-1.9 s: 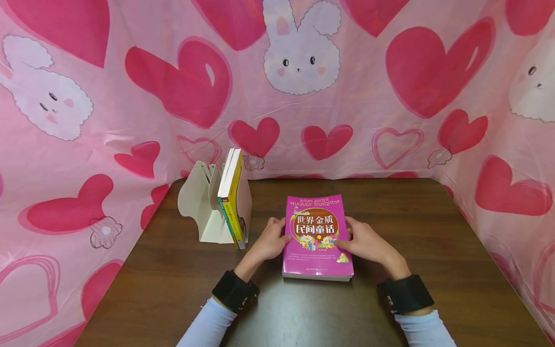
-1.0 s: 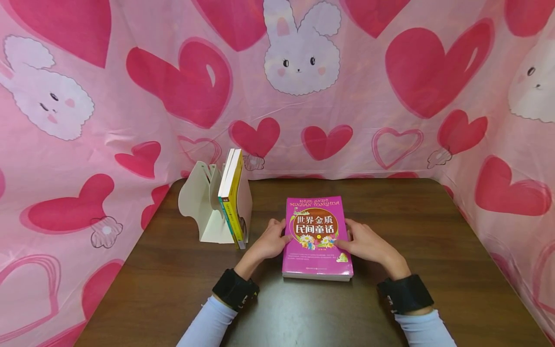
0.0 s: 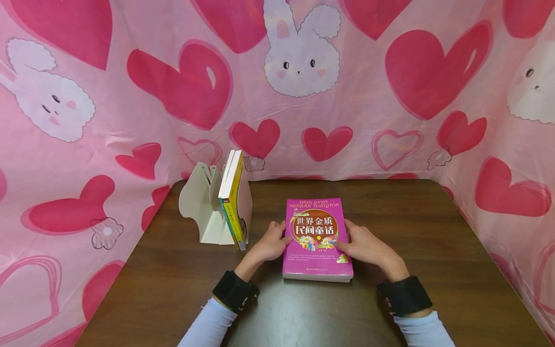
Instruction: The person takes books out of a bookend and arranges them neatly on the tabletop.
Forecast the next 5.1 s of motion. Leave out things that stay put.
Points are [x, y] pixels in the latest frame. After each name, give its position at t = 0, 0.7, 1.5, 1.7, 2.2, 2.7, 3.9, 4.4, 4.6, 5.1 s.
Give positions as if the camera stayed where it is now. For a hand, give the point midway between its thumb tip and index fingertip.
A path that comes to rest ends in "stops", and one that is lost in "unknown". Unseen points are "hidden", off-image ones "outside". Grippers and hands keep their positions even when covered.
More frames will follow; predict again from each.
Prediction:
left hand: [290, 231] [288, 230] [277, 243] [267, 248] [234, 241] [232, 225] [233, 226] stops

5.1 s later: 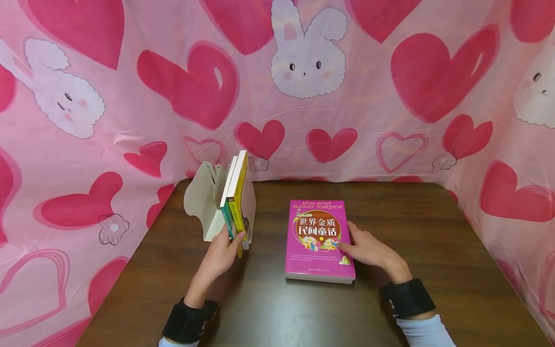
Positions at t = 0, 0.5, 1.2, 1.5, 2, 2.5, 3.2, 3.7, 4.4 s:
green and yellow illustrated book: [229, 202] [227, 204] [226, 205] [224, 205] [223, 208] [221, 209] [220, 212] [217, 218] [211, 225]
left hand: [241, 225] [236, 225] [233, 226] [231, 225] [228, 224] [227, 229] [226, 234] [223, 242] [214, 252]

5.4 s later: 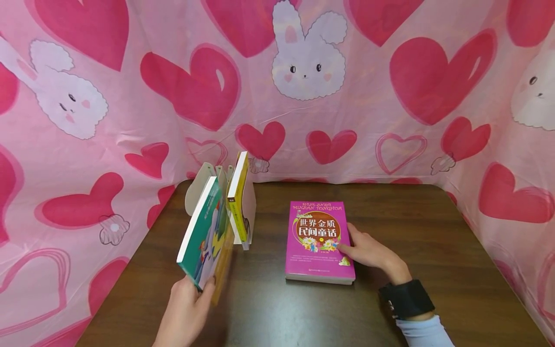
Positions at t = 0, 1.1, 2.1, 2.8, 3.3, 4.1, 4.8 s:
green and yellow illustrated book: [210, 236] [217, 247] [237, 240] [237, 227] [242, 223] [250, 221] [258, 222]
left hand: [210, 267] [215, 282] [228, 267] [229, 252] [232, 245] [237, 241] [244, 238]
right hand: [341, 237] [341, 237] [341, 236] [341, 236] [345, 231] [345, 224] [326, 226]

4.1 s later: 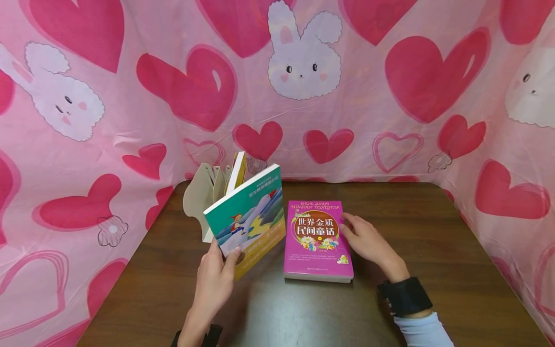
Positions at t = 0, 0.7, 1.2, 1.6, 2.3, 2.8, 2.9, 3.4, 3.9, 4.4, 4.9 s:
green and yellow illustrated book: [248, 221] [256, 222] [267, 223] [269, 224] [279, 222] [283, 220] [285, 221] [289, 219] [295, 216] [298, 218] [303, 219]
left hand: [235, 240] [242, 237] [250, 238] [253, 237] [262, 232] [264, 227] [264, 226] [265, 223] [265, 217] [268, 217] [273, 215]
right hand: [343, 222] [324, 225] [312, 223] [307, 220] [314, 221] [317, 220] [317, 220] [319, 220] [324, 219] [328, 220] [332, 220]

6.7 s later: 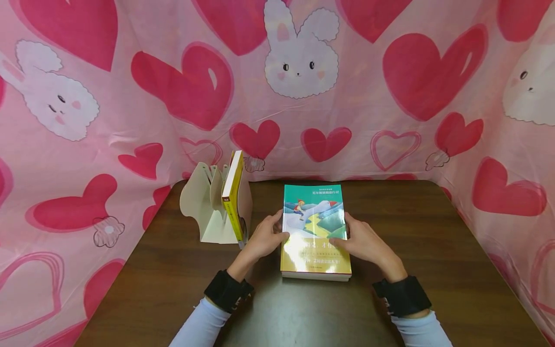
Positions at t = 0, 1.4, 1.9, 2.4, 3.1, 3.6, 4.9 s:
left hand: [286, 224] [287, 228] [288, 229] [288, 230] [282, 236] [261, 250] [243, 218]

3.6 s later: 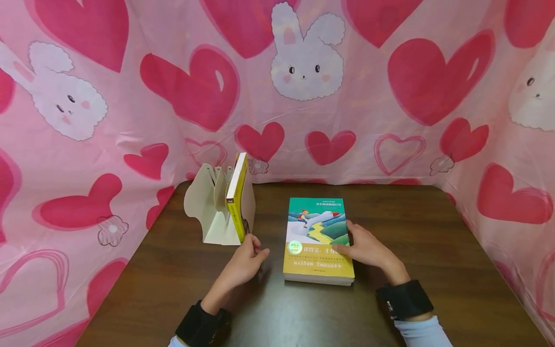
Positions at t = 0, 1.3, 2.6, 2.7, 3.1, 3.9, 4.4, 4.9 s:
yellow book: [238, 198] [237, 197] [237, 198] [237, 198] [235, 199] [233, 202] [231, 205] [230, 208]
left hand: [264, 252] [246, 219] [244, 223] [243, 224] [242, 225] [240, 228] [237, 227] [235, 232]

